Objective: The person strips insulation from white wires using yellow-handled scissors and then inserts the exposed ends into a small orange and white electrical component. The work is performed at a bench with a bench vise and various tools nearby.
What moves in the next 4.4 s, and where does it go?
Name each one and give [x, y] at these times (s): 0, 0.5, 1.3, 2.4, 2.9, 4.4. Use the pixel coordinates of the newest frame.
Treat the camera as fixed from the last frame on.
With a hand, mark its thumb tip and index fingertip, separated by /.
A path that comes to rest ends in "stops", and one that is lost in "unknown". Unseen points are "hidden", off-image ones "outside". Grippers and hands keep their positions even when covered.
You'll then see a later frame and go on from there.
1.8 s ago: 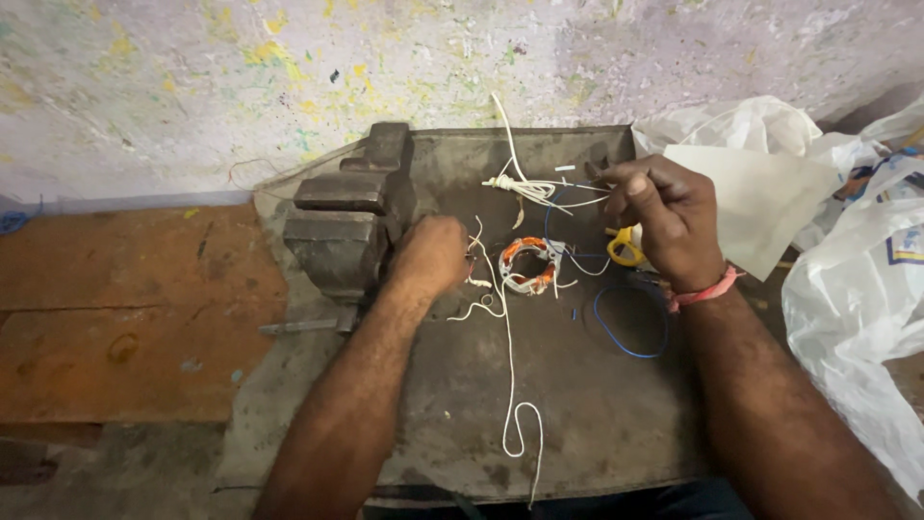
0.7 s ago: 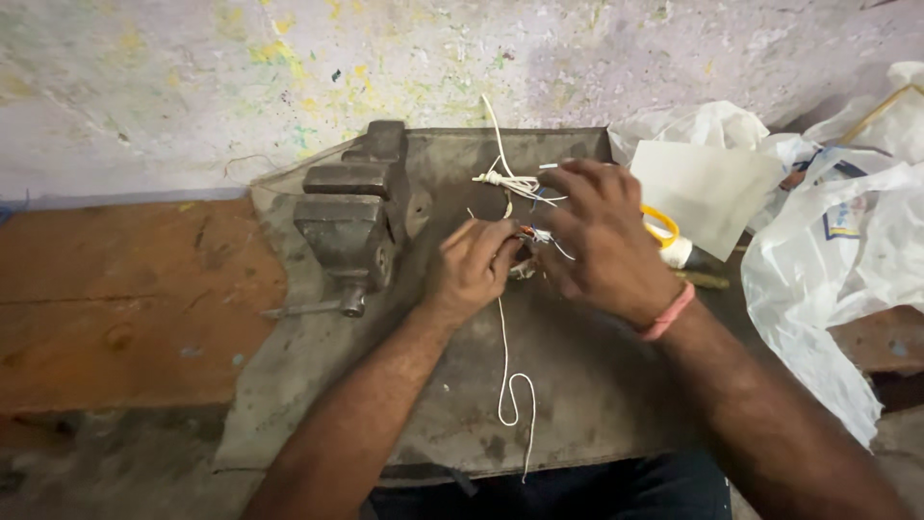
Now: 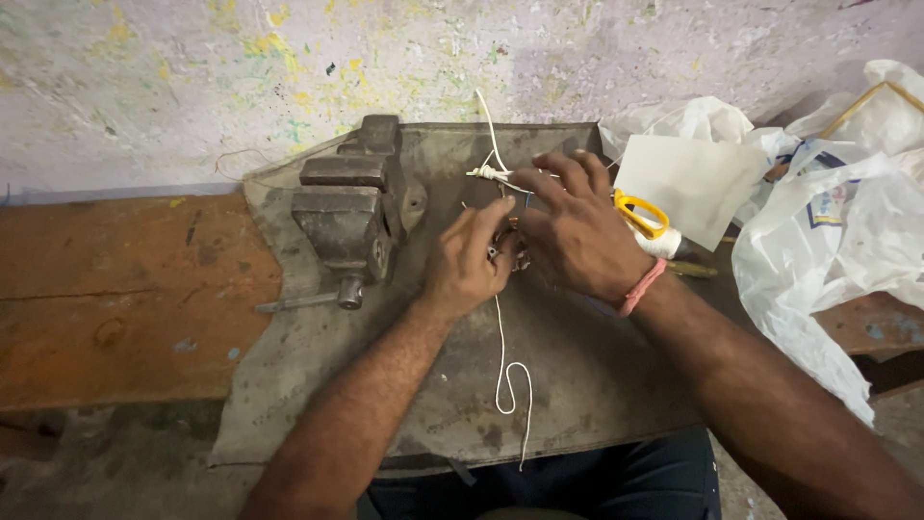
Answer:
left hand: [507, 236]/[507, 201] [509, 238]/[511, 229] [503, 232]/[504, 223] [512, 246]/[517, 235] stops
right hand: [529, 245]/[519, 219] [525, 238]/[515, 211] [537, 265]/[528, 243] [540, 239]/[533, 226] [534, 268]/[526, 260] [534, 259]/[527, 246]

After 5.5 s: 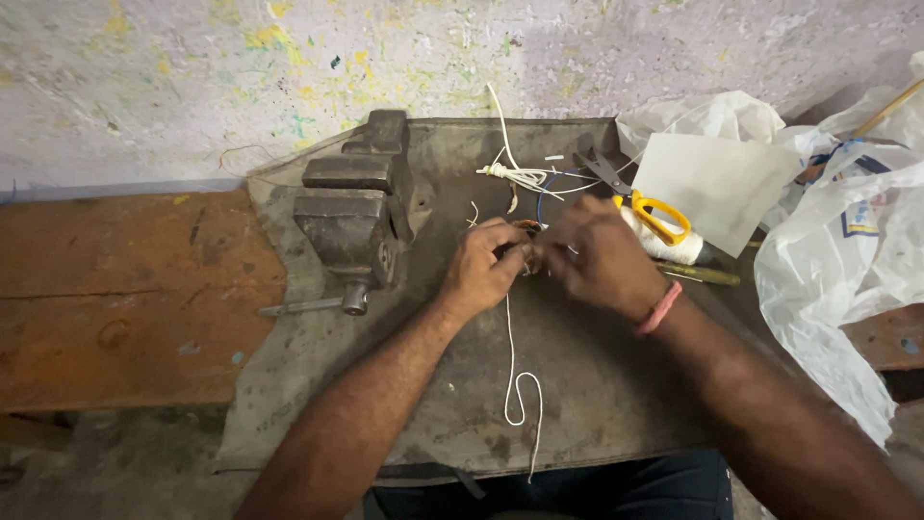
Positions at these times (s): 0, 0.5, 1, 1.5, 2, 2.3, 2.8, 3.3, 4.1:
right hand: [546, 258]/[544, 247] [546, 268]/[543, 258] [545, 276]/[540, 267] [554, 271]/[547, 259] [551, 239]/[549, 227] [548, 277]/[539, 267] [550, 274]/[540, 265] [547, 264]/[546, 255] [547, 274]/[538, 263]

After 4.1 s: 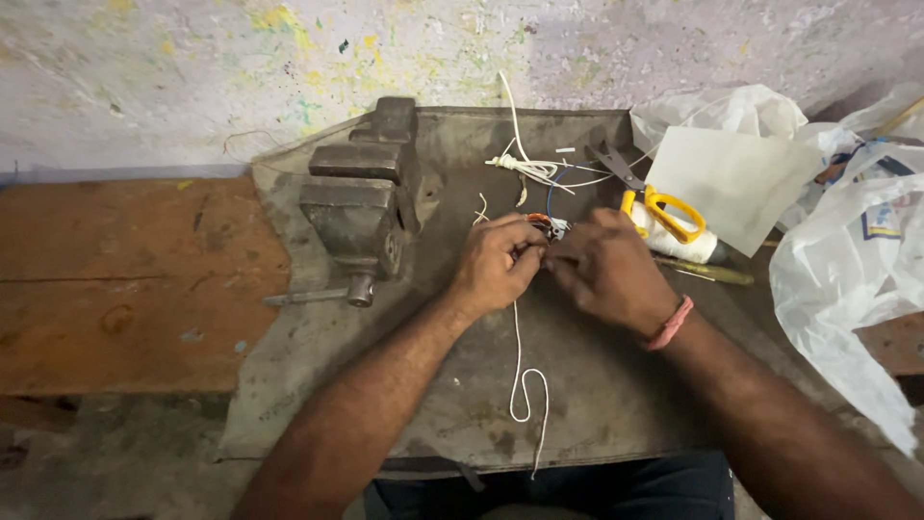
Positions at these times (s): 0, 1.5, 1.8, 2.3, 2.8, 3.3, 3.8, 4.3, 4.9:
right hand: [560, 270]/[552, 258] [563, 261]/[558, 247] [563, 264]/[559, 250] [556, 250]/[553, 237] [554, 259]/[550, 244] [554, 268]/[550, 257] stops

